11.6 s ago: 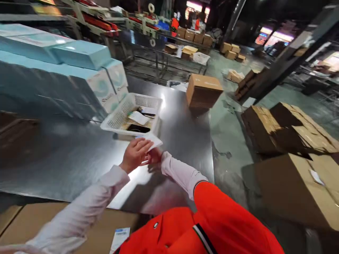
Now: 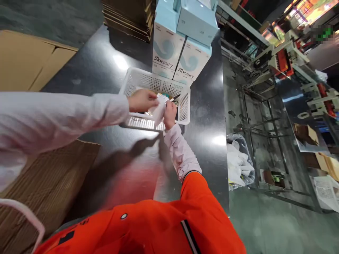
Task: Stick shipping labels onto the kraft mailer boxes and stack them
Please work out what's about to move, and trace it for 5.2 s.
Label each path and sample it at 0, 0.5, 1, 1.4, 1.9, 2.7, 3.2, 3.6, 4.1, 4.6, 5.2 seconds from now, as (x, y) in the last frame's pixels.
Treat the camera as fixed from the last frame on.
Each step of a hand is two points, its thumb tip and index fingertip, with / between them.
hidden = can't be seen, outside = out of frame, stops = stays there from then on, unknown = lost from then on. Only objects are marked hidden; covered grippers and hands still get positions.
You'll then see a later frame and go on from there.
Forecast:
bunch of white shipping labels: (159, 109) (45, 135) hidden hidden outside outside outside outside outside outside outside
white pen with black tip: (171, 101) (170, 121) (93, 160) hidden outside outside outside (2, 149) outside outside outside
right hand: (169, 100)/(164, 102) (169, 121)/(169, 114) (63, 151)/(80, 151) unknown

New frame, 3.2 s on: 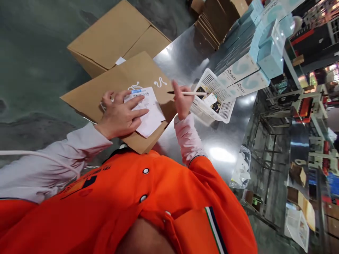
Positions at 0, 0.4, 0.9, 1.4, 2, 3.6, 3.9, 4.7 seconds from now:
bunch of white shipping labels: (145, 113) (133, 127) (122, 123) (149, 112) stops
white pen with black tip: (188, 93) (190, 96) (182, 95) (173, 93) (170, 95) (171, 96) (171, 96) (179, 94)
left hand: (141, 116)/(147, 112) (133, 124)/(136, 119) (114, 127)/(125, 120) (148, 119)/(151, 111) (148, 121)/(151, 113) (148, 120)/(149, 111) stops
right hand: (171, 80)/(174, 95) (176, 84)/(178, 98) (166, 84)/(170, 98) (153, 87)/(161, 100) (153, 90)/(159, 102) (157, 91)/(159, 102) (157, 93)/(161, 102) (163, 85)/(167, 99)

